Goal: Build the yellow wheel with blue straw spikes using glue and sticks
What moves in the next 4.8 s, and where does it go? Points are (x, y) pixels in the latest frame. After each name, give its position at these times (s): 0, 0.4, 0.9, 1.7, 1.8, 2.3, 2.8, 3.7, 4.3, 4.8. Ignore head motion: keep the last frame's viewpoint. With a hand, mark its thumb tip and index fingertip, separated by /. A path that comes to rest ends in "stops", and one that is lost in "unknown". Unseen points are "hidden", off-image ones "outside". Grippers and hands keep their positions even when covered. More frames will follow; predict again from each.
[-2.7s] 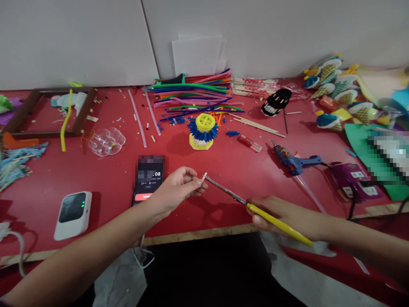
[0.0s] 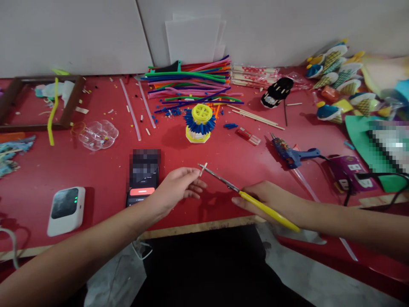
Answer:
scissors with yellow and red handles: (240, 194) (237, 194) (239, 195) (239, 193) (239, 193) (239, 193) (236, 191) (239, 190) (242, 182) (243, 181)
short wooden stick piece: (203, 170) (201, 170) (204, 170) (205, 168) (205, 168) (205, 168) (202, 168) (203, 170) (207, 172) (211, 178)
left hand: (201, 172)/(200, 177) (203, 177)/(202, 185) (201, 177)/(203, 186) (201, 174)/(204, 184) (201, 174)/(204, 184) (203, 173)/(208, 182) (201, 173)/(206, 181) (199, 176)/(197, 191) (207, 178)/(207, 195) (208, 183)/(213, 194)
right hand: (229, 200)/(253, 210) (226, 203)/(249, 212) (228, 205)/(249, 213) (230, 200)/(249, 212) (230, 201)/(249, 212) (231, 199)/(249, 212) (229, 198)/(248, 209) (233, 198)/(244, 197) (244, 190)/(247, 186) (244, 185)/(250, 181)

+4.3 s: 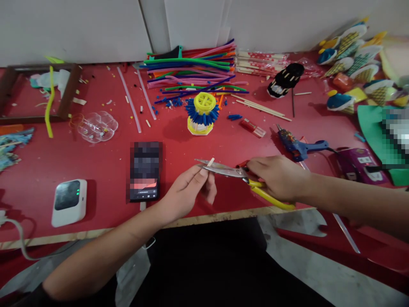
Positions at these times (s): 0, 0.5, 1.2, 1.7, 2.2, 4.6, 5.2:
scissors with yellow and red handles: (245, 176) (246, 174) (239, 172) (231, 167) hidden (249, 172) (215, 154)
short wooden stick piece: (210, 164) (213, 170) (205, 150) (203, 153) (201, 153) (205, 152) (185, 130)
left hand: (209, 170)/(209, 187) (210, 175)/(215, 187) (202, 158)/(203, 166) (191, 165)/(192, 162) (191, 164)/(191, 163) (271, 192)/(255, 154) (180, 138)/(182, 141)
right hand: (246, 183)/(250, 179) (247, 178)/(253, 174) (244, 178)/(247, 182) (241, 181)/(247, 188) unknown

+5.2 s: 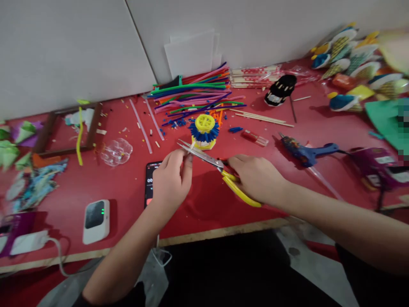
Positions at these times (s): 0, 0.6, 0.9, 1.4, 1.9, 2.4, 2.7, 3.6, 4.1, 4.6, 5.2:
scissors with yellow and red handles: (221, 166) (221, 171) (223, 173) (220, 174) (223, 173) (214, 149) (218, 156) (239, 176) stops
yellow wheel model with blue spikes: (204, 131) (204, 131) (204, 131) (204, 131) (204, 131) (204, 131) (204, 131) (204, 131) (202, 129) (199, 139) (199, 138)
short wooden stick piece: (191, 149) (195, 167) (197, 170) (191, 157) (198, 151) hidden hidden (211, 160) (201, 112) (199, 127) (199, 130)
left hand: (187, 157)/(189, 158) (188, 172)/(197, 173) (186, 174)/(195, 176) (187, 165)/(190, 177) (190, 161)/(195, 167) (187, 144)/(190, 148) (177, 141)/(183, 146) (213, 162)/(214, 161) (212, 138)/(199, 112) (202, 146)/(195, 127) (198, 142)/(196, 123)
right hand: (230, 176)/(230, 172) (228, 172)/(227, 173) (228, 172)/(228, 173) (227, 182)/(227, 178) (227, 184)/(229, 185) (216, 165)/(219, 169) (220, 169)/(227, 172) (213, 165)/(212, 164) (201, 110)/(200, 106) (202, 127)/(197, 128) (201, 129)/(199, 131)

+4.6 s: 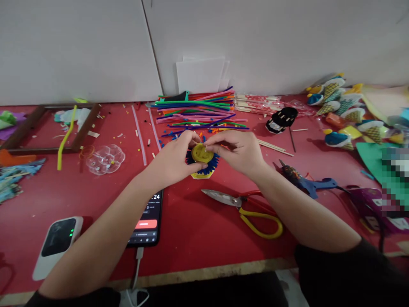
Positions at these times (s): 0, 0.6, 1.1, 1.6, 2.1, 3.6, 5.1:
left hand: (205, 166)/(200, 145) (202, 162)/(201, 142) (203, 163)/(204, 139) (183, 143)/(195, 137) (198, 158)/(202, 140) (200, 164)/(205, 143) (202, 164)/(207, 147)
right hand: (208, 148)/(203, 148) (207, 149)/(205, 151) (211, 147)/(206, 150) (215, 148)/(205, 153) (211, 150)/(208, 156) (210, 148)/(203, 150) (210, 147)/(204, 151)

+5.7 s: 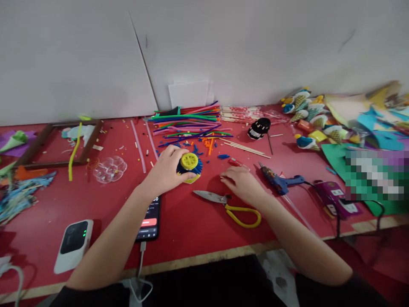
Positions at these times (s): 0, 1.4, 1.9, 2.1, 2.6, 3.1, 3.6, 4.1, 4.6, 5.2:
yellow wheel model with blue spikes: (189, 165) (180, 175) (190, 183) (191, 183) (172, 172) (186, 179) (198, 193) (195, 191) stops
blue hot glue gun: (279, 182) (262, 157) (245, 193) (246, 194) (269, 169) (279, 175) (274, 176) stops
short wooden stick piece: hidden hidden hidden hidden hidden hidden hidden hidden (187, 137) (195, 178)
left hand: (194, 175)/(189, 154) (192, 186)/(173, 162) (196, 195)/(176, 170) (197, 195)/(177, 169) (184, 183)/(161, 160) (193, 191)/(176, 166) (203, 207)/(187, 177) (202, 205)/(182, 177) (203, 204)/(183, 177) (206, 206)/(184, 178)
right hand: (225, 178)/(221, 179) (252, 170)/(252, 163) (241, 202)/(234, 194) (241, 202)/(234, 193) (281, 182)/(270, 170) (296, 175)/(279, 168) (202, 141)/(199, 141) (190, 142)/(185, 144) (193, 141)/(188, 141) (195, 176)/(195, 182)

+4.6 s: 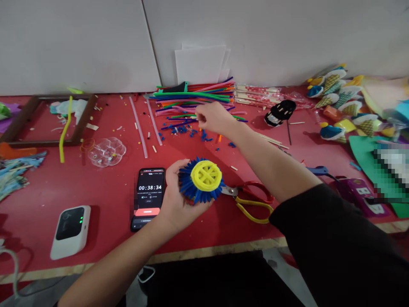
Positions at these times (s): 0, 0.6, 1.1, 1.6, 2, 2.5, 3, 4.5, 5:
yellow wheel model with blue spikes: (202, 181) (204, 179) (204, 180) (204, 181) (151, 160) (143, 159) hidden (181, 165) (194, 172)
blue hot glue gun: (316, 171) (316, 171) (316, 171) (316, 171) (316, 171) (316, 171) (316, 171) (316, 171) (335, 162)
short wooden stick piece: (194, 118) (209, 166) (209, 171) (211, 169) hidden hidden hidden hidden hidden
left hand: (212, 196)/(191, 164) (216, 199)/(192, 165) (216, 200)/(191, 165) (215, 199)/(191, 165) (174, 171)/(147, 156) (167, 168)/(132, 142) unknown
right hand: (200, 124)/(195, 123) (209, 165)/(208, 172) (212, 167)/(208, 177) (213, 164)/(210, 173) (206, 143)/(205, 145) (205, 159)/(202, 161) (206, 133)/(200, 134) (306, 175)/(300, 166) (283, 174)/(270, 166)

